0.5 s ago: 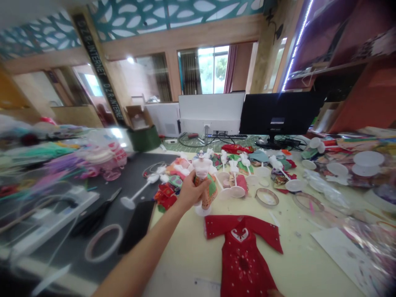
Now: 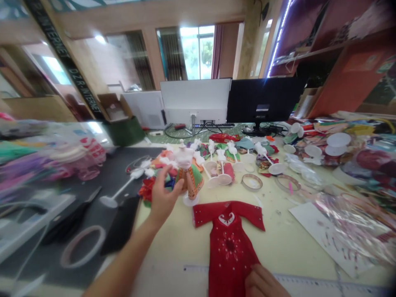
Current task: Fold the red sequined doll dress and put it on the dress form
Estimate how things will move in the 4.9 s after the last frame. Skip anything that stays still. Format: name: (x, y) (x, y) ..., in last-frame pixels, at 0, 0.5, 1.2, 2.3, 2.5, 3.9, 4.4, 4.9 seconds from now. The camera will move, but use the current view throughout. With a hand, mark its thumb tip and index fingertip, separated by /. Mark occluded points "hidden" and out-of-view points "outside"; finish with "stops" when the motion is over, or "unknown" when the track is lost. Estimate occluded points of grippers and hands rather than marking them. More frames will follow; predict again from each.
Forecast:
red sequined doll dress: (229, 238) (230, 237) (229, 238) (231, 248) (231, 253) (233, 275) (231, 267) (229, 278)
left hand: (180, 181)/(174, 167) (239, 294)/(236, 291) (228, 284)/(233, 284) (223, 260)/(232, 255) (228, 268)/(235, 263) (224, 268)/(230, 261) (223, 266)/(230, 257) (219, 268)/(223, 268)

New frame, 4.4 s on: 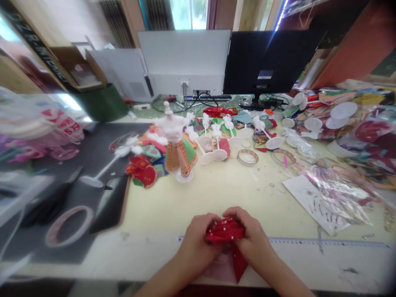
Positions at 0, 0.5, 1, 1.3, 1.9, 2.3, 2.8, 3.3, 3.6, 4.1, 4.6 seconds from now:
red sequined doll dress: (225, 238) (224, 250) (222, 253) (221, 258) (221, 251) (218, 247) (224, 217) (171, 77) (171, 101) (168, 118) (170, 125)
left hand: (217, 237)/(225, 229) (214, 243)/(218, 242) (208, 242)/(213, 255) (209, 244)/(213, 255) (212, 235)/(218, 233) unknown
right hand: (236, 233)/(224, 220) (238, 242)/(228, 239) (237, 253)/(227, 250) (232, 247)/(219, 234) (227, 254)/(227, 247) (232, 268)/(223, 241) (254, 207)/(246, 209) (177, 51)/(176, 62) (187, 96)/(178, 94) (179, 108)/(171, 105) (184, 115)/(177, 113)

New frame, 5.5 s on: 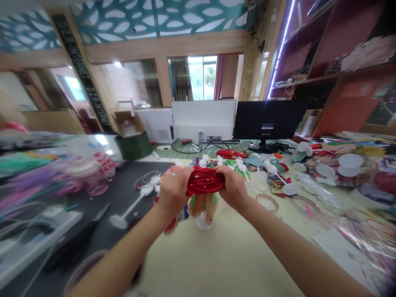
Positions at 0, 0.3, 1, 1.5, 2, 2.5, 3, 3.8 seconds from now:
red sequined doll dress: (205, 181) (202, 185) (202, 194) (200, 188) (201, 191) (202, 196) (202, 198) (201, 200)
left hand: (189, 179)/(195, 170) (189, 187)/(193, 185) (186, 205)/(194, 202) (186, 197)/(187, 191) (189, 203)/(187, 195) (189, 211)/(189, 204) (188, 226)/(188, 206) (185, 209)/(190, 208)
right hand: (220, 177)/(214, 172) (219, 182)/(214, 183) (219, 198)/(213, 201) (221, 195)/(216, 187) (221, 201)/(216, 199) (221, 211)/(216, 209) (222, 214)/(216, 203) (221, 208)/(220, 206)

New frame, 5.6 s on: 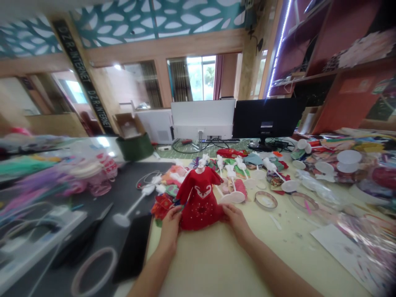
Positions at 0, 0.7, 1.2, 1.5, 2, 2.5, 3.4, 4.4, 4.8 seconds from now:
left hand: (180, 206)/(180, 205) (172, 198)/(178, 201) (177, 194)/(179, 191) (174, 190)/(175, 187) (172, 184)/(173, 181) (173, 181)/(173, 178) (173, 180)/(173, 178) (177, 179)/(178, 178) (172, 182)/(174, 182)
right hand: (221, 204)/(217, 206) (228, 186)/(223, 189) (222, 181)/(221, 184) (224, 181)/(224, 183) (228, 181)/(228, 184) (227, 179)/(223, 181) (238, 171)/(238, 175) (225, 174)/(226, 174) (229, 182)/(226, 188)

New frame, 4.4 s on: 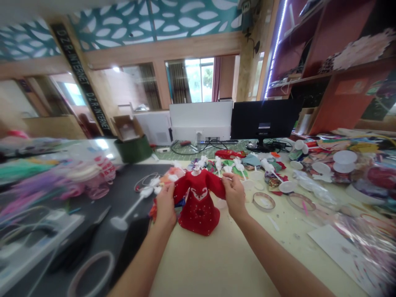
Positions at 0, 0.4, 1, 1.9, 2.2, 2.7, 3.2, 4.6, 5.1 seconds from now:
left hand: (174, 181)/(176, 180) (170, 185)/(171, 184) (190, 177)/(190, 173) (190, 178)/(190, 174) (185, 179)/(187, 180) (185, 178)/(186, 178) (193, 213)/(187, 207) (201, 203)/(195, 196) (201, 204)/(195, 197)
right hand: (223, 176)/(223, 176) (226, 184)/(224, 190) (212, 173)/(207, 171) (212, 177)/(207, 177) (212, 178)/(206, 177) (212, 179)/(208, 175) (221, 214)/(220, 214) (224, 207)/(223, 206) (223, 211)/(219, 205)

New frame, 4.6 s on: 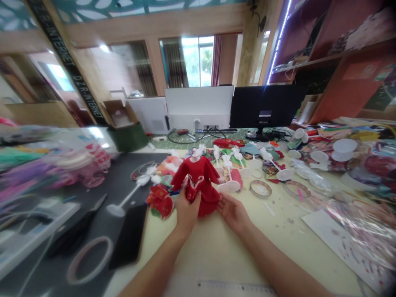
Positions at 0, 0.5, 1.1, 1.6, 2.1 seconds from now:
left hand: (198, 191)/(193, 183) (198, 191)/(192, 184) (197, 192)/(192, 186) (197, 195)/(189, 185) (156, 223)/(146, 210)
right hand: (221, 194)/(220, 193) (220, 198)/(217, 192) (218, 205)/(217, 199) (215, 204)/(215, 200) (219, 205)/(217, 196)

